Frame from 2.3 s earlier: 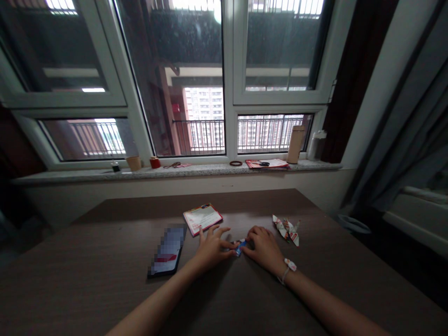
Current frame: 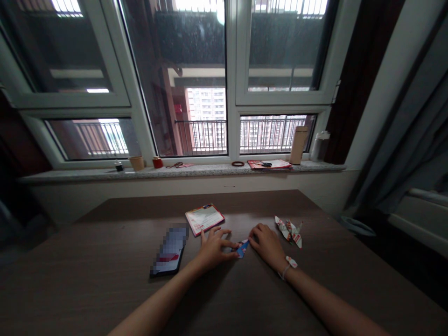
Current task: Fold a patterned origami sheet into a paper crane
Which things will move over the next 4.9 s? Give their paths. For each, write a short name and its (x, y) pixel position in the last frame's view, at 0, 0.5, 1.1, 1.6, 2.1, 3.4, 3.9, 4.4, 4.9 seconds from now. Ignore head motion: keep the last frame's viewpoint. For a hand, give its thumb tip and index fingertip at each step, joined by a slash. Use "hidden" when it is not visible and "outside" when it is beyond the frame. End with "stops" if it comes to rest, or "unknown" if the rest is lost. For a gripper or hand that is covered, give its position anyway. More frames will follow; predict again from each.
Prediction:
left hand: (239, 258)/(238, 248) (239, 258)/(238, 247) (239, 255)/(239, 245) (241, 259)/(241, 249) (241, 260)/(241, 246) (240, 260)/(240, 248) (241, 260)/(241, 246) (239, 255)/(239, 248) (238, 246)/(237, 248)
right hand: (252, 237)/(251, 238) (251, 236)/(251, 238) (251, 239)/(248, 239) (249, 240)/(246, 237) (247, 248)/(245, 239) (250, 242)/(245, 236) (247, 256)/(243, 254) (245, 251)/(243, 251) (245, 245)/(246, 248)

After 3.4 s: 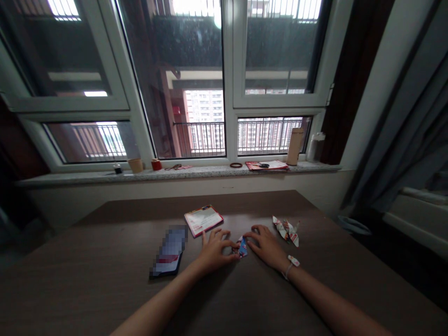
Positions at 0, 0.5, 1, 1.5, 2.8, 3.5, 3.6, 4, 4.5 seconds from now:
left hand: (239, 260)/(239, 248) (240, 260)/(240, 246) (238, 255)/(238, 248) (237, 246)/(235, 248) (239, 247)/(237, 245) (237, 247)/(237, 244) stops
right hand: (248, 242)/(244, 236) (245, 255)/(241, 254) (244, 251)/(241, 251) (243, 245)/(245, 248) (242, 246)/(245, 245) (243, 246)/(241, 241) stops

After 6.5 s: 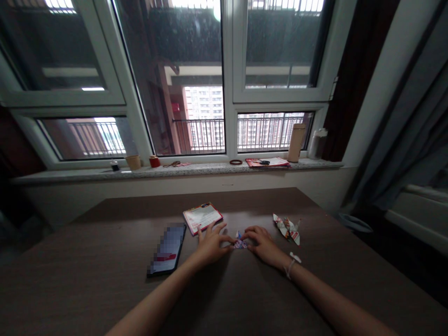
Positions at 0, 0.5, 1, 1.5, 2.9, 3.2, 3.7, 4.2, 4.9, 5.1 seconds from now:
left hand: (231, 249)/(235, 242) (236, 241)/(235, 243) (235, 249)/(235, 242) (235, 248)/(235, 235) (234, 245)/(235, 239) (235, 242)/(234, 237) (235, 241)/(236, 238) (234, 245)/(236, 241) stops
right hand: (250, 246)/(241, 240) (244, 244)/(241, 241) (242, 248)/(239, 243) (247, 244)/(239, 245) stops

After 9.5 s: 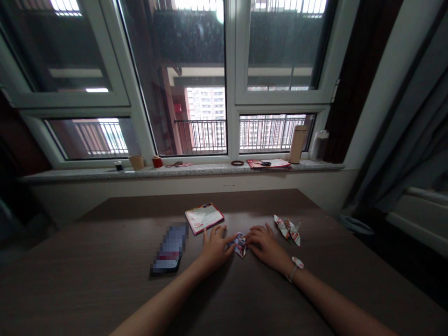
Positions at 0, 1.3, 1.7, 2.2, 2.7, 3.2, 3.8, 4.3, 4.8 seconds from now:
right hand: (250, 245)/(245, 247) (248, 249)/(244, 247) (249, 241)/(247, 242) (249, 245)/(246, 244) (250, 240)/(248, 243) (249, 241)/(245, 234) (247, 242)/(243, 234) (249, 243)/(245, 241) (246, 242)/(246, 242)

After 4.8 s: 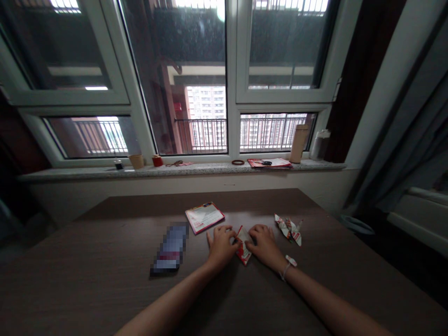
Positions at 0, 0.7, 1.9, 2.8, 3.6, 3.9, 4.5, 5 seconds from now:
blue and red patterned origami paper: (244, 245) (244, 245) (242, 245) (241, 244) (241, 245) (241, 244) (245, 247) (246, 255)
left hand: (238, 241)/(238, 240) (237, 242)/(239, 237) (237, 243)/(239, 236) (245, 253)/(239, 238) (245, 254)/(239, 238) (246, 253)/(239, 238) (239, 237)/(239, 240) (237, 236)/(238, 235)

